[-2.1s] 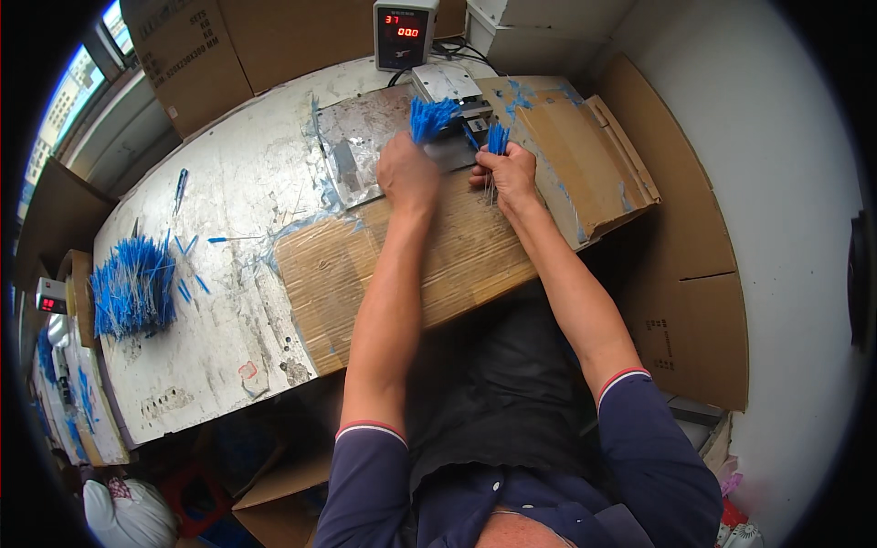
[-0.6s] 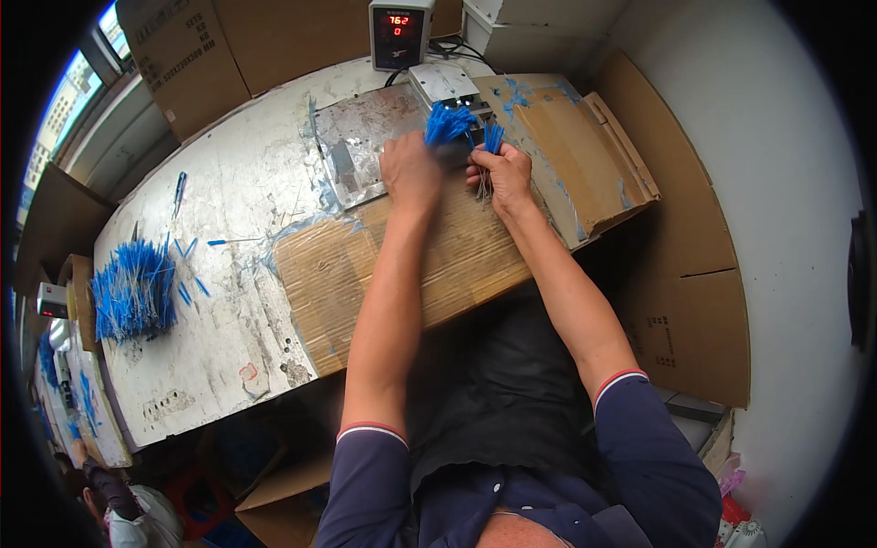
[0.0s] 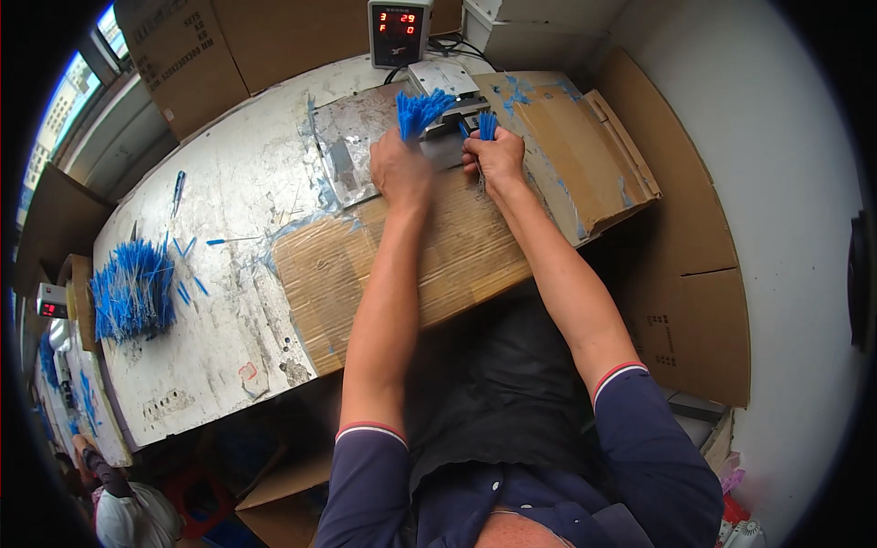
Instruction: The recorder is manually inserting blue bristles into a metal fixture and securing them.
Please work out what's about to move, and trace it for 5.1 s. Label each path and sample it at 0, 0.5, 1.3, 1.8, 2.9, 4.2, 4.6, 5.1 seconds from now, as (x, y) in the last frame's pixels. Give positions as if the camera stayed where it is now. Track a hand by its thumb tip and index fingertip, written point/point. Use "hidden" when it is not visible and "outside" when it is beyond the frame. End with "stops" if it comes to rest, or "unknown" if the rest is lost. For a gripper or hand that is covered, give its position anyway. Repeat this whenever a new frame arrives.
large bundle of blue bristles: (419, 114) (435, 118) (413, 113) (426, 116) (437, 120) (417, 114) (434, 118) (441, 123)
right hand: (464, 139)/(470, 137) (477, 145)/(477, 145) (470, 144)/(471, 139) (468, 137)/(469, 134) (478, 151)/(477, 150) (457, 134)/(470, 132) (471, 142)/(471, 142) (469, 150)/(476, 149)

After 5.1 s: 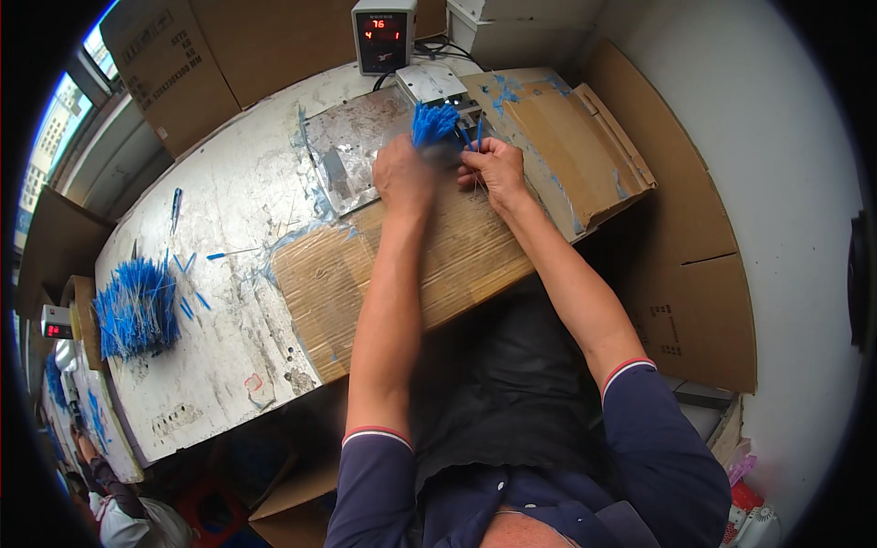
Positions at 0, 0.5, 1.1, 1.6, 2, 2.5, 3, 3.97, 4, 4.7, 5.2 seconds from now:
large bundle of blue bristles: (432, 126) (410, 118) (428, 120) (431, 124) (414, 118) (412, 119) (428, 122) (406, 117) (402, 118) (404, 124) (398, 135)
small bundle of blue bristles: (477, 138) (474, 128) (482, 132) (470, 142) (472, 123) (477, 126) (466, 138) (456, 130) (454, 131) hidden hidden
left hand: (414, 148)/(412, 143) (403, 141)/(398, 142) (415, 145)/(410, 142) (412, 151)/(410, 146) (404, 144)/(401, 142) (402, 144)/(399, 142) (411, 149)/(409, 146) (402, 142)/(396, 141) (401, 140)/(395, 138) (406, 146)/(397, 144) (402, 157)/(402, 153)
right hand: (461, 151)/(468, 149) (455, 138)/(463, 137) (462, 144)/(465, 142) (461, 162)/(467, 155) (455, 138)/(462, 134) (455, 136)/(462, 132) (463, 145)/(461, 151) (452, 140)/(454, 148) (450, 139)/(453, 148) (466, 138)/(464, 143) (471, 133)/(464, 129)

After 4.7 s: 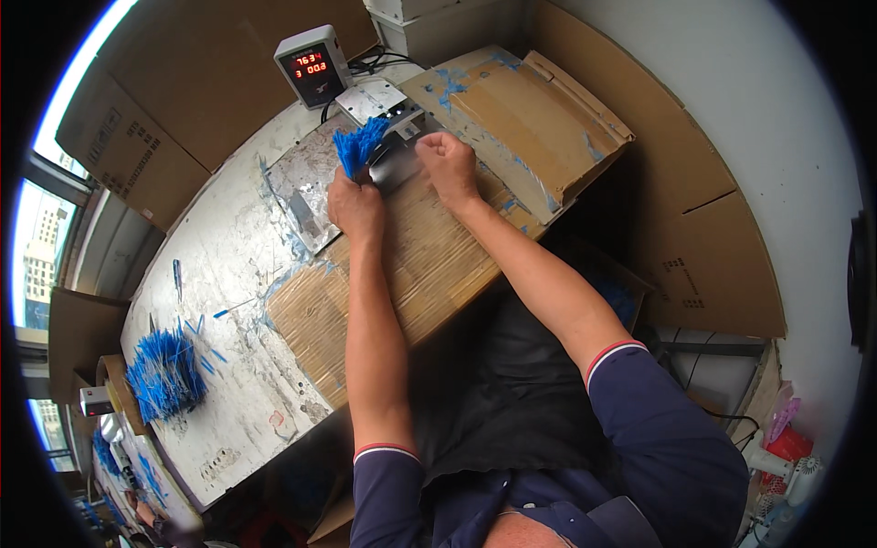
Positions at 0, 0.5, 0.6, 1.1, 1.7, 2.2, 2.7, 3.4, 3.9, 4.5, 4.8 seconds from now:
large bundle of blue bristles: (358, 148) (355, 161) (353, 161) (354, 167) (341, 172) (353, 179) (326, 180) (347, 165) (349, 157) stops
left hand: (365, 169)/(357, 170) (365, 181)/(364, 177) (363, 182)/(365, 179) (366, 186)/(367, 186) (365, 193)/(365, 193) (372, 195)/(368, 194) (347, 199)/(340, 200) (366, 183)/(354, 186) (366, 177)/(355, 180) stops
right hand: (419, 146)/(419, 151) (421, 140)/(413, 138) (417, 141)/(408, 136) (406, 144)/(406, 146) (405, 148)/(402, 155) (402, 154)/(399, 157) (426, 147)/(422, 142) (438, 137)/(434, 134) stops

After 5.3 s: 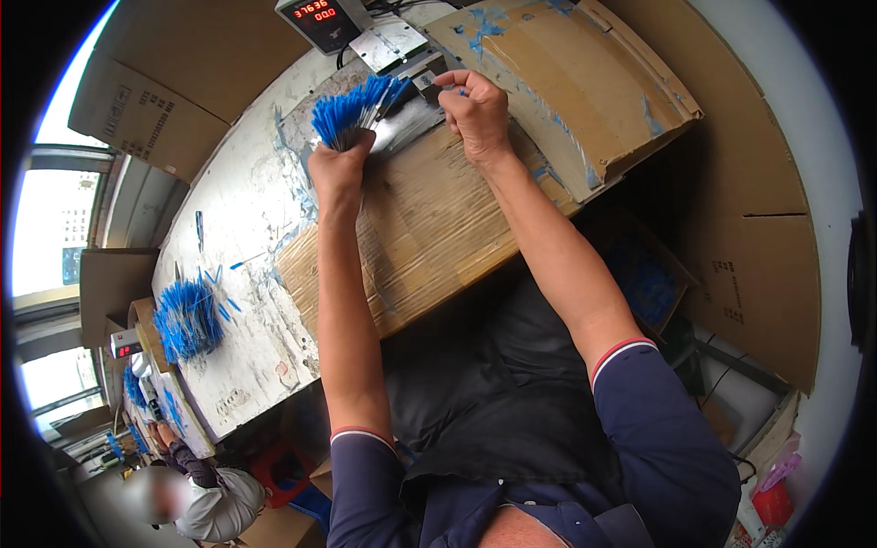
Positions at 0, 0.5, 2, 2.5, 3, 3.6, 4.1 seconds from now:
large bundle of blue bristles: (352, 111) (351, 132) (370, 122) (392, 125) (399, 129) (401, 123) (399, 120)
left hand: (371, 137)/(361, 134) (369, 151)/(364, 152) (377, 140)/(365, 132) (362, 148)/(369, 133) stops
right hand: (444, 92)/(441, 79) (423, 103)/(417, 93) (424, 103)/(421, 99) (431, 100)/(425, 98) stops

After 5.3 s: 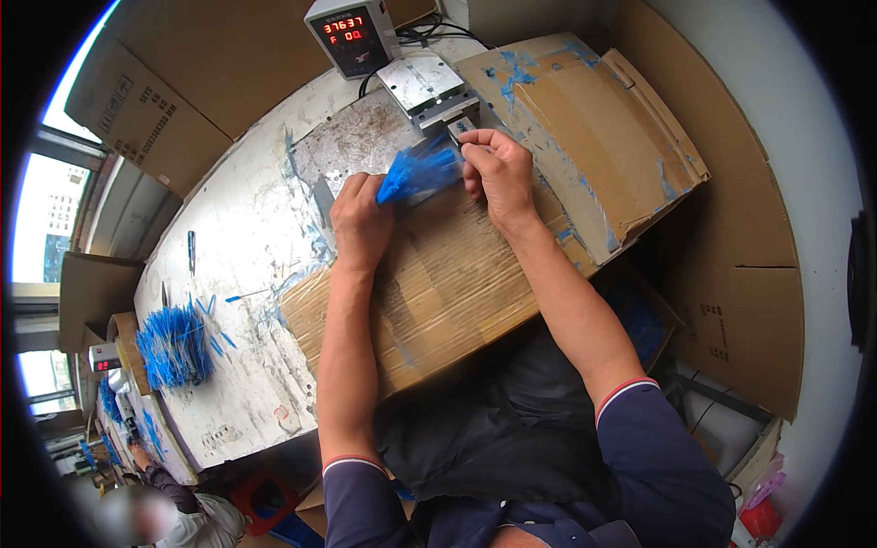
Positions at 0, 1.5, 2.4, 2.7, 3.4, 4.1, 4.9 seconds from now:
large bundle of blue bristles: (414, 174) (407, 164) (405, 168) (409, 172) (402, 175) (368, 179) (409, 192)
single blue-tipped bristle: hidden hidden hidden hidden hidden (458, 169) (463, 142)
left hand: (378, 196)/(386, 183) (396, 182)/(385, 176) (401, 190)/(395, 177) (401, 196)/(394, 181) (387, 200)/(386, 188) (388, 200)/(386, 196) (415, 217)/(414, 216)

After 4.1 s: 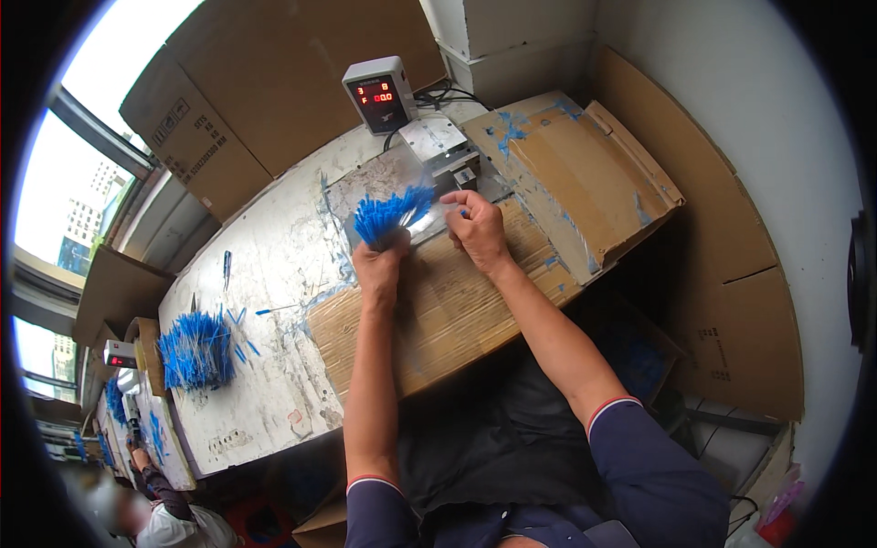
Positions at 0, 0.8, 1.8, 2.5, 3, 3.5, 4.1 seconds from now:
large bundle of blue bristles: (388, 218) (421, 230) (368, 208) stops
single blue-tipped bristle: (460, 210) (464, 187) (455, 204) (462, 184) (460, 182) (462, 177) (463, 188)
left hand: (404, 236)/(402, 232) (426, 250)/(425, 250) (391, 221)/(393, 216) (380, 220)/(384, 217) stops
right hand: (448, 212)/(443, 203) (456, 193)/(450, 202) (452, 213)/(451, 208) (460, 189)/(471, 183) (460, 184)/(473, 179) (461, 184)/(469, 182) (462, 190)/(473, 192)

